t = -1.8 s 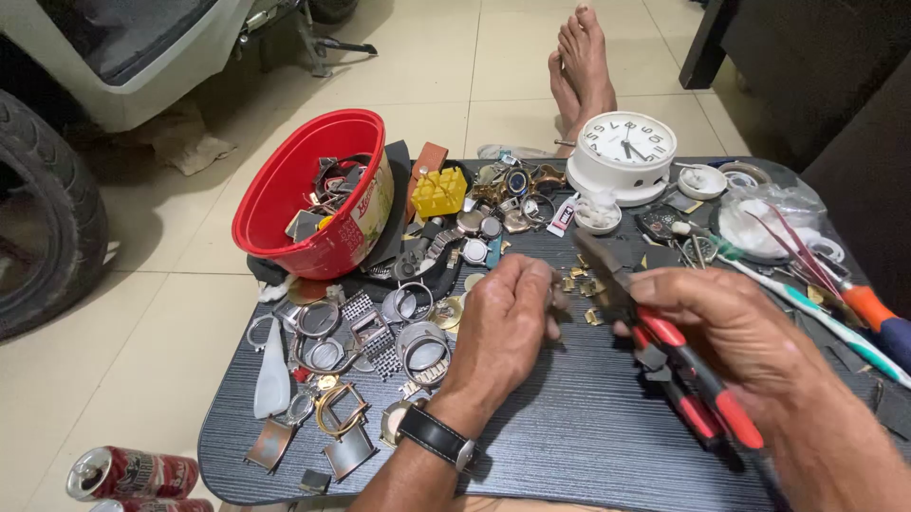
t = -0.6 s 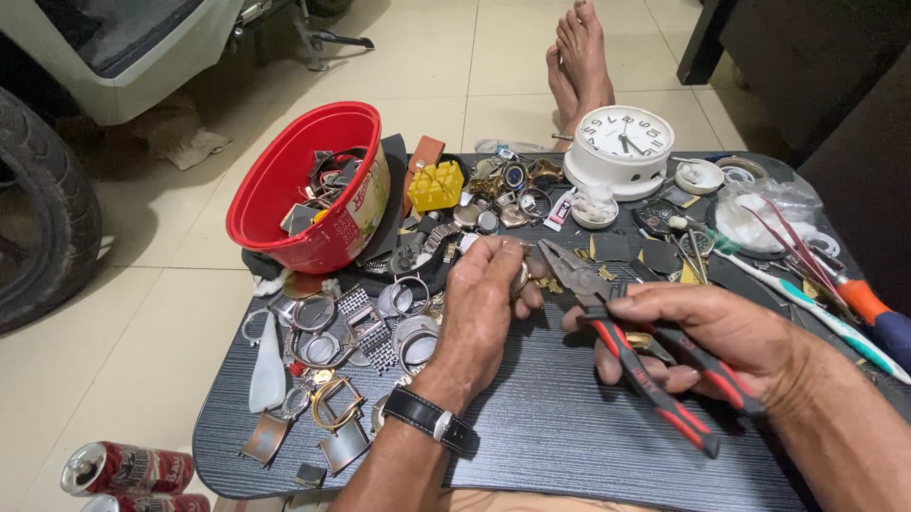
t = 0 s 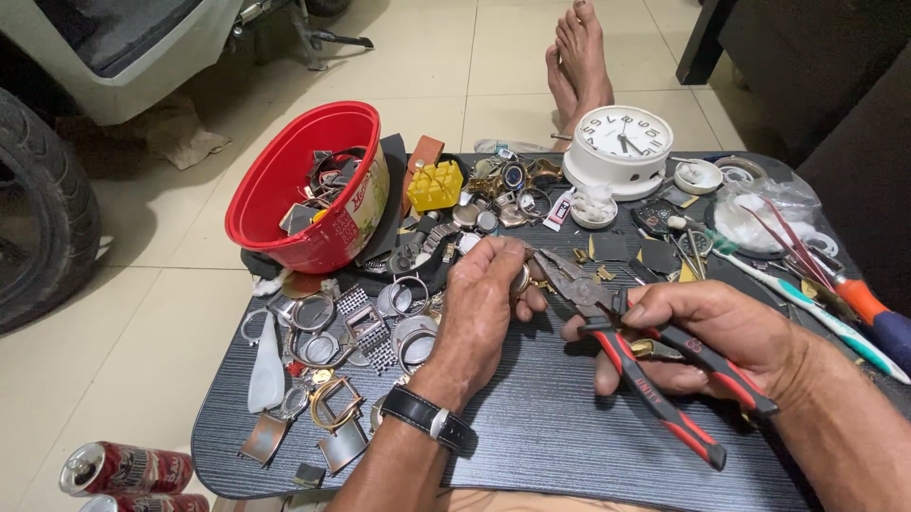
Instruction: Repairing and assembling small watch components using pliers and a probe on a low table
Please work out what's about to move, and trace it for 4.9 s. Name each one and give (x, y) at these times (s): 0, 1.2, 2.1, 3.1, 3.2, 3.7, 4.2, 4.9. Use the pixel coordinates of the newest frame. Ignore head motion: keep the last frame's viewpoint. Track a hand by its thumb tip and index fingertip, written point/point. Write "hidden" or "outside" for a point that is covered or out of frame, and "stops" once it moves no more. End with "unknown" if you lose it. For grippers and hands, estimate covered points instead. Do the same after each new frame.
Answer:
red and black pliers: (626, 333) (638, 348) (632, 346) (695, 284) (693, 284) (695, 269) (729, 295) (729, 295)
gold watch with metal band: (525, 277) (541, 274) (541, 273) (522, 264) (522, 264) (526, 265) (526, 267) (554, 282)
left hand: (519, 248)/(530, 254) (541, 256)/(548, 260) (538, 252)/(547, 266) (535, 265)/(539, 246) (533, 262)/(539, 244) (535, 266)/(530, 240) (534, 266)/(536, 248) (572, 287)/(578, 273)
right hand: (635, 313)/(575, 333) (624, 333)/(596, 358) (619, 341)/(629, 364) (688, 320)/(728, 259) (694, 315)/(731, 261) (679, 296)/(735, 243) (583, 315)/(610, 305) (597, 284)/(592, 271)

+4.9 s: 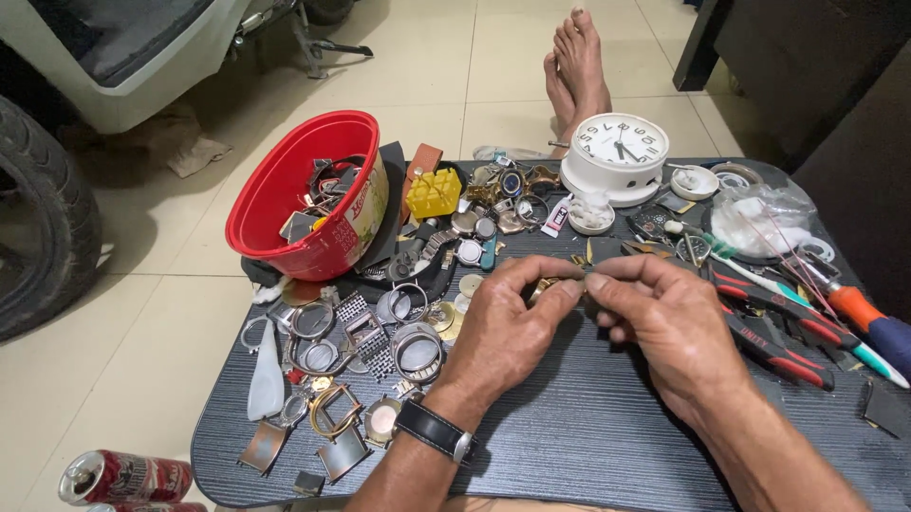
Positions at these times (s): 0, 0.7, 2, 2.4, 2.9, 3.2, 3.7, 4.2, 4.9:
gold watch with metal band: (552, 289) (559, 309) (563, 317) (563, 317) (563, 318) (564, 314) (566, 317) (568, 313) (572, 295)
left hand: (571, 294)/(576, 279) (549, 286)/(541, 252) (548, 293)/(539, 255) (550, 293)/(541, 254) (551, 293)/(537, 250) (552, 290)/(537, 248) (546, 304)/(533, 243) (558, 304)/(534, 224) (562, 295)/(565, 300)
right hand: (595, 290)/(590, 277) (593, 281)/(591, 267) (583, 306)/(573, 296) (581, 303)/(572, 291) (580, 312)/(567, 298) (589, 302)/(574, 284) (579, 313)/(572, 292) (580, 309)/(573, 290) (600, 291)/(586, 276)

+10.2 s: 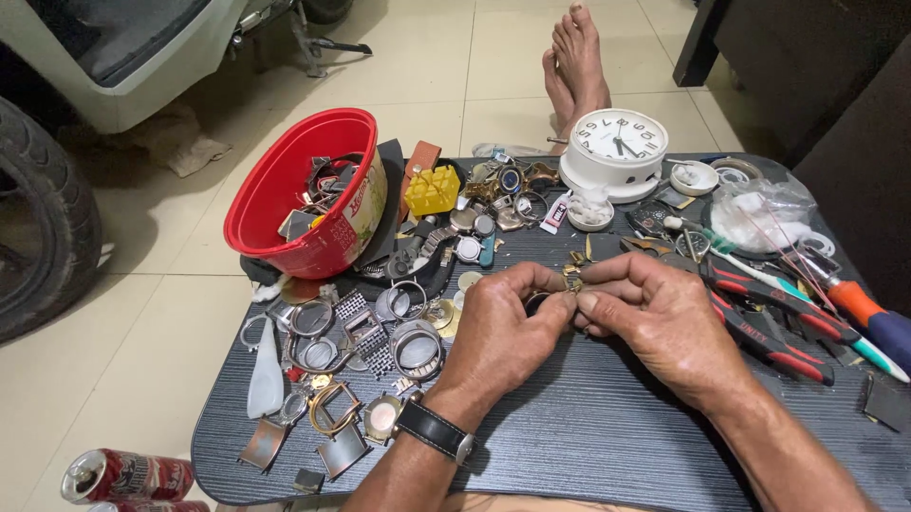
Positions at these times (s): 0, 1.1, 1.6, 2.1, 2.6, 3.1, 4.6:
left hand: (564, 303)/(566, 302) (564, 300)/(567, 299) (561, 298)/(559, 289) (563, 300)/(562, 294) (573, 309)/(572, 292) (571, 306)/(570, 289) (554, 293)/(558, 285)
right hand: (587, 306)/(582, 284) (590, 306)/(584, 272) (639, 280)/(643, 265) (589, 309)/(580, 293) stops

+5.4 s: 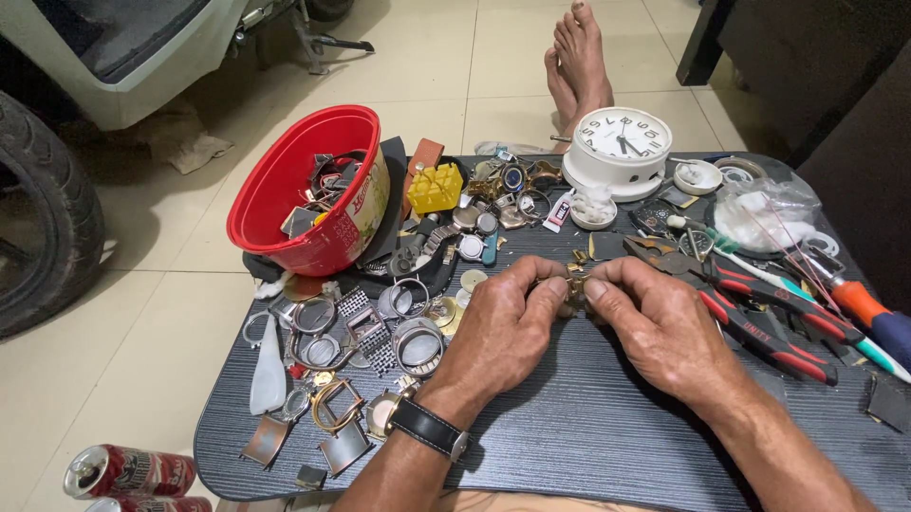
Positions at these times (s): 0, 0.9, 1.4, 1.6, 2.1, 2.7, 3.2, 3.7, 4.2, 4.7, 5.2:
gold watch with metal band: (574, 290) (571, 294) (571, 292) (571, 287) (564, 286) (559, 286) (557, 279) (559, 279) (558, 277) (557, 279) (560, 286)
left hand: (552, 288)/(568, 289) (556, 285)/(575, 298) (555, 283)/(572, 297) (556, 285)/(568, 295) (546, 271)/(570, 291) (537, 264)/(555, 278) (543, 288)/(551, 283) (553, 289)/(555, 286) (545, 287)/(555, 291) (548, 290)/(551, 290) (547, 297)/(551, 295)
right hand: (593, 290)/(582, 291) (589, 293)/(586, 309) (581, 290)/(576, 298) (583, 289)/(577, 292) (572, 279)/(564, 283) (566, 274)/(561, 285) (577, 268)/(566, 275) (578, 276)/(571, 278) (577, 277)/(571, 282) (575, 279)/(569, 283) (588, 277)/(564, 278)

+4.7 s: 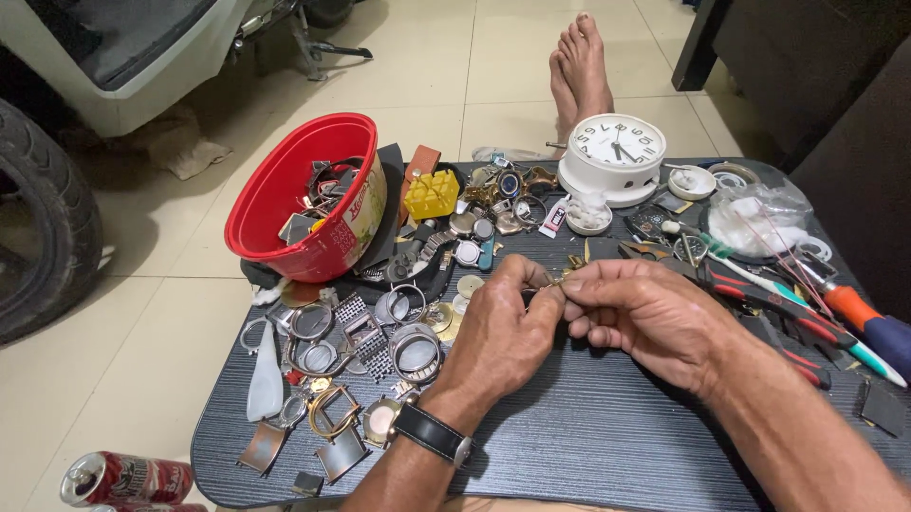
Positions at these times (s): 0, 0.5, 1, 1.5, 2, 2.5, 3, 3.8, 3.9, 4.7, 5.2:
red and black pliers: (732, 296) (732, 296) (732, 296) (691, 280) (740, 252) (758, 291) stops
gold watch with metal band: (555, 284) (559, 292) (573, 310) (578, 316) (576, 308) (554, 292) (560, 286) (560, 289) (559, 293) (574, 306) (582, 316)
left hand: (546, 295)/(550, 296) (546, 302)/(549, 301) (565, 317)/(557, 317) (564, 328)/(563, 321) (564, 320)/(559, 319) (561, 302)/(559, 301) (558, 300)/(553, 293) (554, 297)/(555, 293) (554, 301)/(556, 296) (566, 316)/(559, 315) (568, 327)/(565, 319)
right hand: (574, 285)/(568, 289) (586, 283)/(563, 283) (639, 286)/(630, 285) (685, 304)/(737, 267) (728, 284)/(777, 240) (721, 266)/(738, 271) (580, 302)/(566, 300) (580, 294)/(566, 301) (578, 297)/(566, 303) (695, 307)/(722, 320) (720, 304)/(728, 318)

